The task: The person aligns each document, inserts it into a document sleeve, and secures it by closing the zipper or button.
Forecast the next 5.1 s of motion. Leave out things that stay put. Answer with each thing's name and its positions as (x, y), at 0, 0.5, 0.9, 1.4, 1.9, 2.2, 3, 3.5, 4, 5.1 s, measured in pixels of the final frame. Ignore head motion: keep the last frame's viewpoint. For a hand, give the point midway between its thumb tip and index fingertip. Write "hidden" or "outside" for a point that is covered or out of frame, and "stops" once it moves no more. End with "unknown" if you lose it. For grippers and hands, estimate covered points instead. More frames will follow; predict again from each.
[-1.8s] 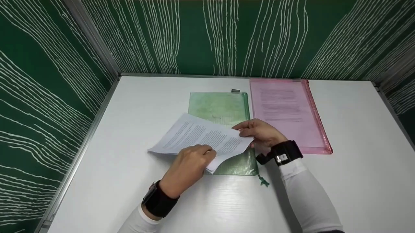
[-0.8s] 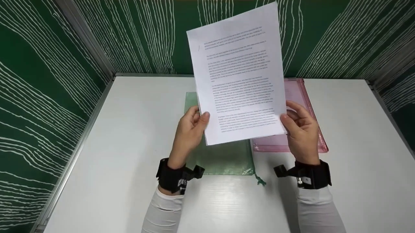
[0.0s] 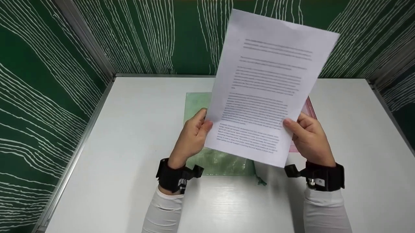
stapled white printed document: (266, 92) (271, 92) (266, 94) (270, 92) (262, 99) (259, 99) (299, 93) (312, 90) (311, 90) (313, 94)
green zippered document sleeve: (211, 152) (211, 152) (211, 152) (211, 152) (211, 152) (211, 152) (211, 152) (211, 152) (211, 152) (204, 120)
left hand: (223, 116) (224, 119) (222, 120) (217, 127) (221, 125) (222, 122) (231, 129) (252, 157) (263, 162) (221, 160)
right hand: (289, 113) (294, 112) (293, 113) (296, 110) (291, 115) (295, 117) (332, 108) (344, 104) (344, 103) (348, 105)

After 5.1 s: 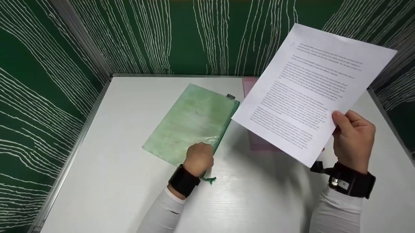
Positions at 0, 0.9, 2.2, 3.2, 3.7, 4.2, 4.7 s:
stapled white printed document: (307, 96) (299, 107) (272, 131) (267, 128) (261, 130) (258, 126) (257, 125)
green zippered document sleeve: (193, 126) (190, 121) (195, 113) (199, 113) (201, 116) (199, 114) (201, 116)
left hand: (216, 161) (205, 148) (205, 133) (212, 138) (212, 138) (212, 139) (222, 142)
right hand: (340, 108) (336, 111) (303, 122) (299, 121) (292, 122) stops

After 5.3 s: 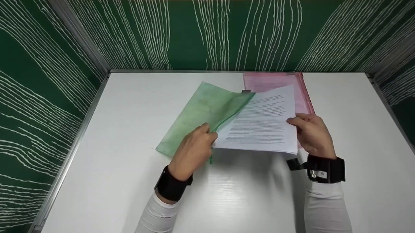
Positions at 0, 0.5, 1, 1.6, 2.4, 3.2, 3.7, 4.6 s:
stapled white printed document: (255, 122) (249, 122) (241, 124) (237, 124) (230, 125) (223, 124) stops
green zippered document sleeve: (204, 120) (202, 120) (202, 121) (202, 122) (209, 124) (216, 125) stops
left hand: (216, 143) (221, 142) (223, 140) (224, 141) (228, 142) (234, 144) (237, 145) (238, 136)
right hand: (291, 116) (284, 117) (273, 122) (269, 123) (263, 124) (259, 127) (257, 126) (255, 133)

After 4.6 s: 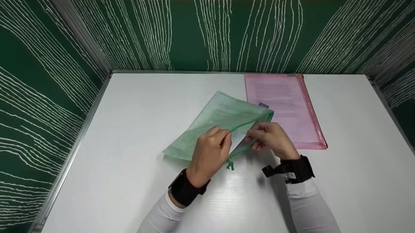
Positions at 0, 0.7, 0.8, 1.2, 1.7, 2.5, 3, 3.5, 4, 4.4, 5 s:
left hand: (239, 136) (233, 128) (235, 129) (239, 137) (237, 138) (242, 143) (242, 143) (243, 143) (240, 141) stops
right hand: (256, 134) (239, 153) (239, 152) (244, 141) (246, 137) (243, 148) (248, 147) (250, 146) (252, 144) (254, 142) (253, 141)

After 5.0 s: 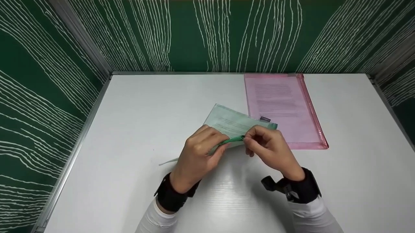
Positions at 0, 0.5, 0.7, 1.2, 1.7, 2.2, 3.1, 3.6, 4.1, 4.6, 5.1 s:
green zippered document sleeve: (220, 133) (218, 133) (218, 133) (216, 134) (215, 134) (214, 134) (212, 134) (212, 134) (212, 134) (210, 135) (208, 135)
left hand: (237, 141) (232, 138) (231, 138) (227, 136) (224, 134) (223, 134) (219, 132) (219, 131) (217, 132) (215, 131) (210, 129)
right hand: (254, 141) (255, 139) (254, 138) (257, 135) (259, 133) (260, 132) (263, 129) (264, 129) (266, 129) (270, 128) (270, 127)

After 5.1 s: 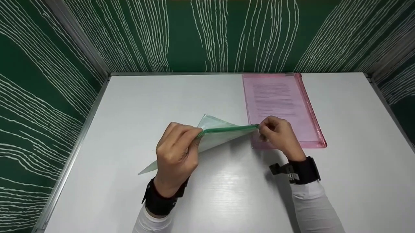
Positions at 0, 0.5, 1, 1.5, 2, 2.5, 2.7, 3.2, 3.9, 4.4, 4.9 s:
left hand: (209, 130) (206, 130) (206, 130) (205, 130) (204, 131) (203, 131) (204, 132) (203, 131) (206, 132) (211, 133) (220, 136)
right hand: (269, 127) (270, 127) (271, 126) (272, 126) (274, 126) (274, 126) (275, 126) (275, 126) (276, 126) (277, 126) (260, 128)

